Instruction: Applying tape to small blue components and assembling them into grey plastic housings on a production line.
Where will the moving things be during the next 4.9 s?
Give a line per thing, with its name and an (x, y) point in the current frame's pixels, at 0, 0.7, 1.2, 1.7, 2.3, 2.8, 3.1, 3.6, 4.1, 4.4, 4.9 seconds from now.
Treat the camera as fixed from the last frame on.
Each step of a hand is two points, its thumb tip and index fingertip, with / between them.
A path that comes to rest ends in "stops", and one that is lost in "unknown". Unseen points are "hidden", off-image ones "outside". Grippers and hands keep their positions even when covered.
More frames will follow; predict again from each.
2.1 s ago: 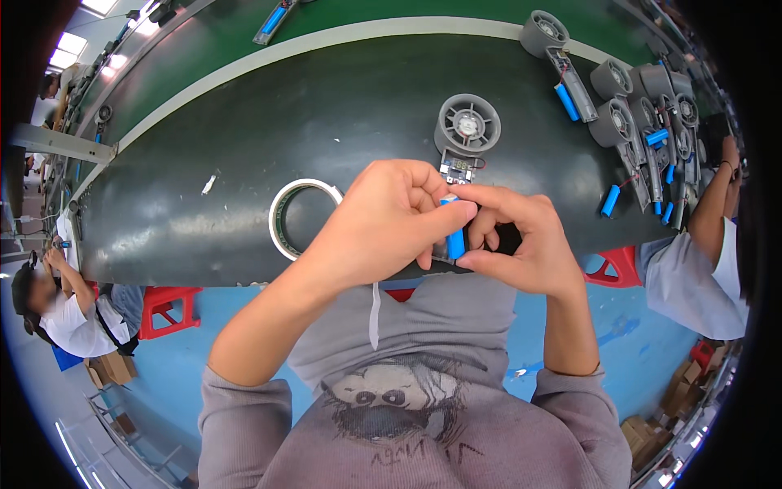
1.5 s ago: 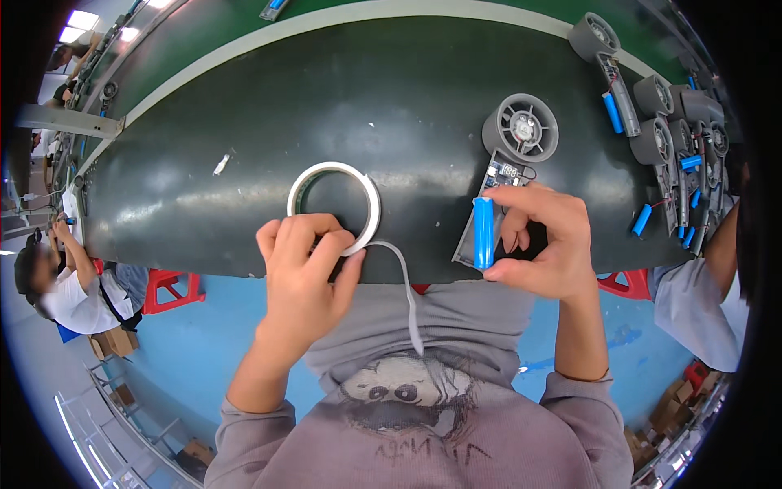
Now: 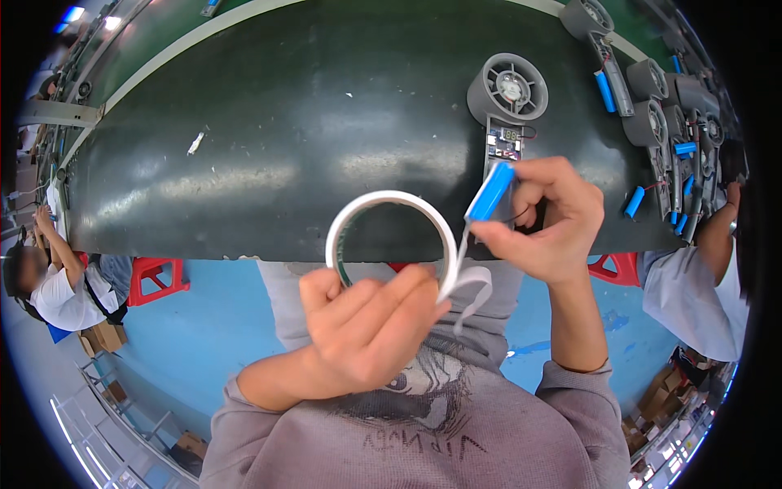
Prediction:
thin white tape roll: (391, 251) (360, 252) (360, 252) (360, 252) (360, 252) (340, 205) (348, 188) (337, 190) (325, 192) stops
grey handheld fan housing: (506, 125) (506, 125) (529, 160) (533, 164) outside outside stops
blue cylindrical battery: (491, 192) (525, 195) (518, 214) (516, 209) outside outside stops
grey handheld fan housing: (600, 44) (600, 44) (600, 44) (600, 44) (600, 44) (600, 44) (600, 44) (600, 44) (554, 32) (490, 96) (491, 112)
blue cylindrical battery: (605, 92) (605, 92) (605, 92) (605, 92) (605, 92) (605, 92) (605, 92) (605, 92) (531, 45) (504, 191) (465, 185)
left hand: (427, 302)/(420, 283) (529, 117)/(506, 39) (530, 146)/(524, 103) (527, 142)/(534, 89) (342, 249)/(334, 192) (342, 259)/(342, 254) (351, 247)/(349, 243) (331, 250)/(335, 228) (386, 205)/(384, 149) (494, 189)/(486, 180) (484, 158)/(466, 206)
right hand: (479, 218)/(511, 167) (526, 233)/(524, 160) (527, 244)/(530, 195) (530, 212)/(548, 163) outside (463, 80)/(448, 103) (437, 292)/(453, 290) (634, 68)/(634, 52) (588, 70)/(568, 58) (521, 148)/(497, 125) (493, 212)/(500, 183)

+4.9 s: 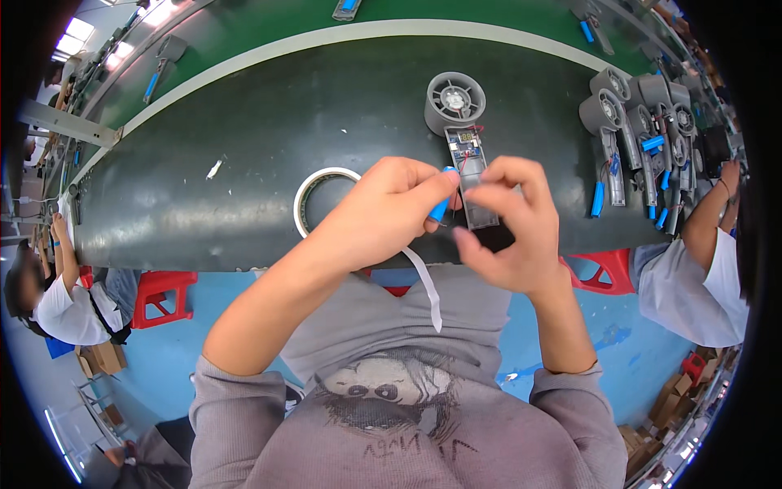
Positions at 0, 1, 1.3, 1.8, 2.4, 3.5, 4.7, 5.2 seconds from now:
thin white tape roll: (328, 203) (328, 203) (350, 210) (379, 205) (366, 208) hidden hidden hidden
grey handheld fan housing: (462, 137) (462, 137) (462, 137) (462, 137) (462, 137) (462, 137) (469, 179) (457, 131)
blue cylindrical battery: (442, 198) (437, 182) (435, 195) (430, 201) (429, 181) (445, 178) (468, 214) (450, 169)
left hand: (457, 174)/(446, 217) (389, 211)/(366, 197) (363, 261)/(356, 250) (397, 258)/(391, 246) (412, 246)/(407, 235) (386, 333)/(396, 312) (511, 151)/(482, 118) (455, 75)/(440, 61)
right hand: (470, 221)/(471, 193) (445, 223)/(441, 153) (452, 232)/(438, 163) (452, 243)/(433, 174) (433, 219)/(445, 163) (477, 205)/(461, 151) (512, 257)/(503, 207) (461, 173)/(456, 146)

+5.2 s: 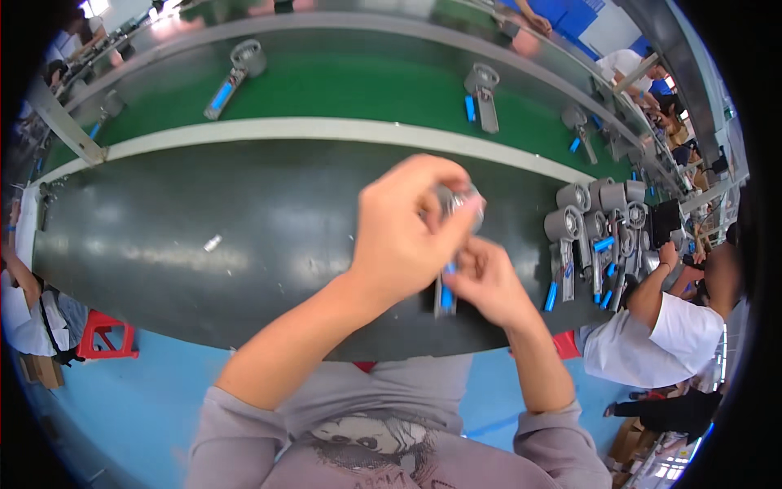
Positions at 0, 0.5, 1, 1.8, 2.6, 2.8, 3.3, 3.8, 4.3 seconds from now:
thick white tape roll: hidden hidden hidden hidden hidden hidden hidden (363, 275) (341, 245)
grey handheld fan housing: (452, 251) (357, 40) stops
blue cylindrical battery: (448, 287) (351, 57) stops
grey handheld fan housing with blue battery: (484, 94) (458, 67) (489, 132) (530, 230) (533, 227) (541, 220) (561, 223) stops
grey handheld fan housing: (578, 131) (578, 131) (578, 131) (578, 131) (578, 131) (578, 131) (578, 131) (534, 108) (513, 146)
blue cylindrical battery: (574, 144) (574, 144) (574, 144) (574, 144) (574, 144) (574, 144) (574, 144) (574, 144) (512, 187)
left hand: (461, 203)/(450, 188) (395, 142)/(395, 148) (429, 160)/(425, 163) unknown
right hand: (440, 273)/(436, 248) (442, 77)/(466, 51) (492, 176)/(506, 127) (501, 260)/(517, 232) (513, 264)/(527, 231) (520, 259)/(533, 227) (533, 259)/(559, 224) (533, 126)/(546, 115) (521, 188)/(517, 164)

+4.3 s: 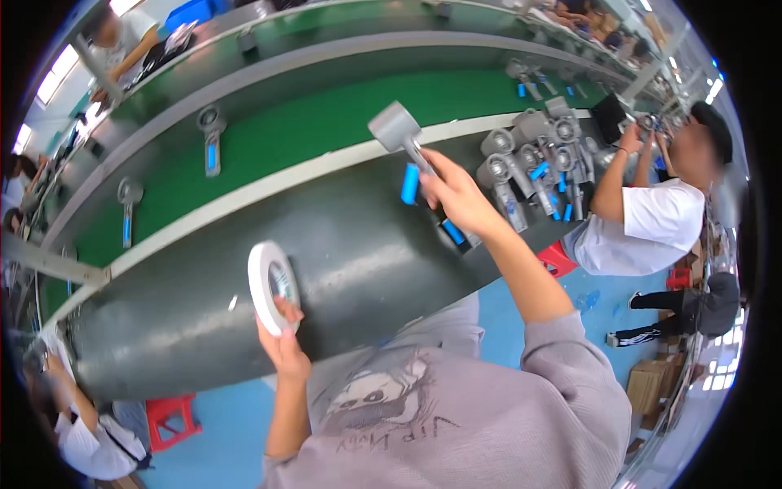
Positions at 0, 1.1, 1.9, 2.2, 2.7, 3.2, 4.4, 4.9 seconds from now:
thick white tape roll: (274, 287) (351, 346) (351, 325) (336, 324) (336, 325) (336, 329) (349, 329) (350, 325)
grey handheld fan housing: (406, 139) (428, 194) stops
blue cylindrical battery: (409, 183) (420, 229) stops
left hand: (287, 325)/(281, 296) (373, 391)/(358, 357) (384, 355)/(369, 344) (381, 354)/(359, 328) (386, 354)/(358, 322) (386, 356)/(358, 324) (392, 357)/(375, 333) (386, 355)/(373, 339)
right hand: (426, 176)/(421, 151) (398, 324)/(387, 321) (398, 347)/(398, 341) (403, 339)/(399, 331) (409, 333)/(403, 329) (406, 336)/(399, 330) (407, 335)/(404, 331) (408, 336)/(409, 332)

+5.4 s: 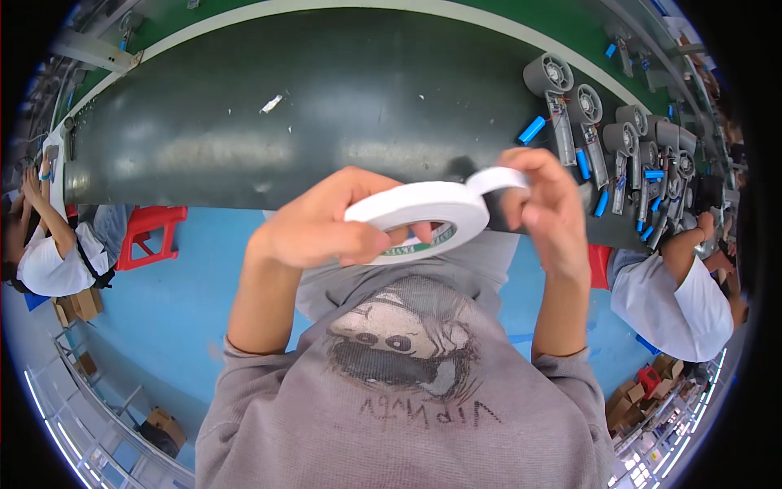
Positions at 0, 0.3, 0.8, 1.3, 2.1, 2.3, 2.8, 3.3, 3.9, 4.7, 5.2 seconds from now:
thick white tape roll: (415, 221) (356, 175) (332, 160) (332, 160) (332, 160) (332, 160) (332, 160) (402, 175) (431, 179) (442, 177) (430, 217)
grey handheld fan housing: (555, 100) (555, 100) (550, 104) (531, 124) (519, 145) stops
blue cylindrical battery: (532, 130) (532, 130) (532, 130) (524, 156) (493, 174) (494, 180) (495, 190) (500, 191) (504, 189) (504, 186) (525, 162)
left hand: (388, 247)/(419, 239) (368, 137)/(352, 131) (361, 104)/(361, 84) (515, 161)/(510, 165) (497, 164)/(485, 186) (494, 176)/(479, 192) (375, 181)/(344, 155) (408, 241)/(402, 207) (438, 250)/(435, 211) (457, 249)/(457, 207) (448, 279)/(445, 240)
right hand: (515, 209)/(506, 182) (423, 229)/(419, 209) (557, 146)/(557, 144) (546, 169)/(531, 177) (489, 214)/(498, 184) (482, 217)/(490, 162) (486, 223)/(487, 164) (492, 230)/(491, 165) (491, 230)/(495, 162) (492, 220)/(498, 162) (504, 196)/(519, 144)

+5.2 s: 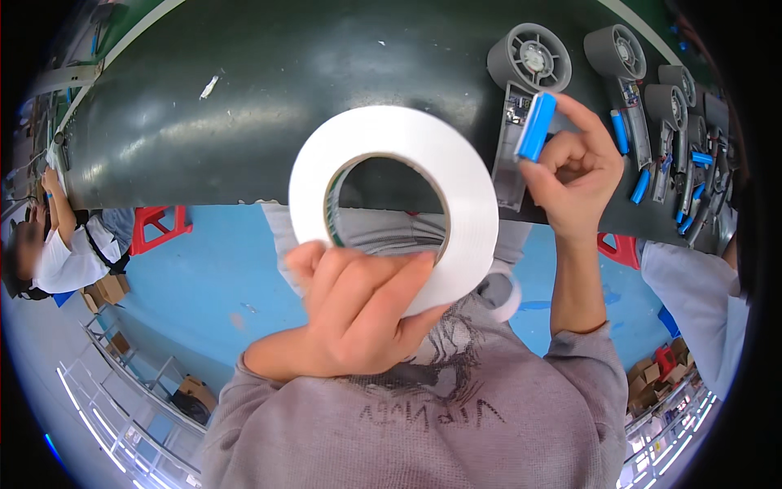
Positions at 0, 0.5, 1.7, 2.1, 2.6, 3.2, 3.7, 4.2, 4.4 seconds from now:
thick white tape roll: (393, 208) (282, 129) (282, 129) (282, 129) (282, 129) (265, 115) (285, 115) (269, 113) (269, 113)
grey handheld fan housing: (519, 100) (519, 100) (539, 109) outside hidden hidden hidden hidden hidden
blue cylindrical battery: (536, 126) (539, 154) (516, 162) outside outside hidden hidden hidden hidden
grey handheld fan housing with blue battery: hidden hidden hidden hidden hidden hidden outside outside (436, 23)
left hand: (426, 281)/(413, 239) (493, 58)/(462, 5) (548, 103)/(532, 50) outside (304, 170)/(284, 127) (316, 176)/(288, 148) (332, 171)/(309, 141) (316, 134)/(313, 74) (407, 116)/(420, 97)
right hand: (507, 172)/(530, 99) (539, 186)/(530, 108) (524, 169)/(546, 119) outside outside (380, 249)/(394, 239) outside (415, 22)/(395, 16) (446, 89)/(433, 66)

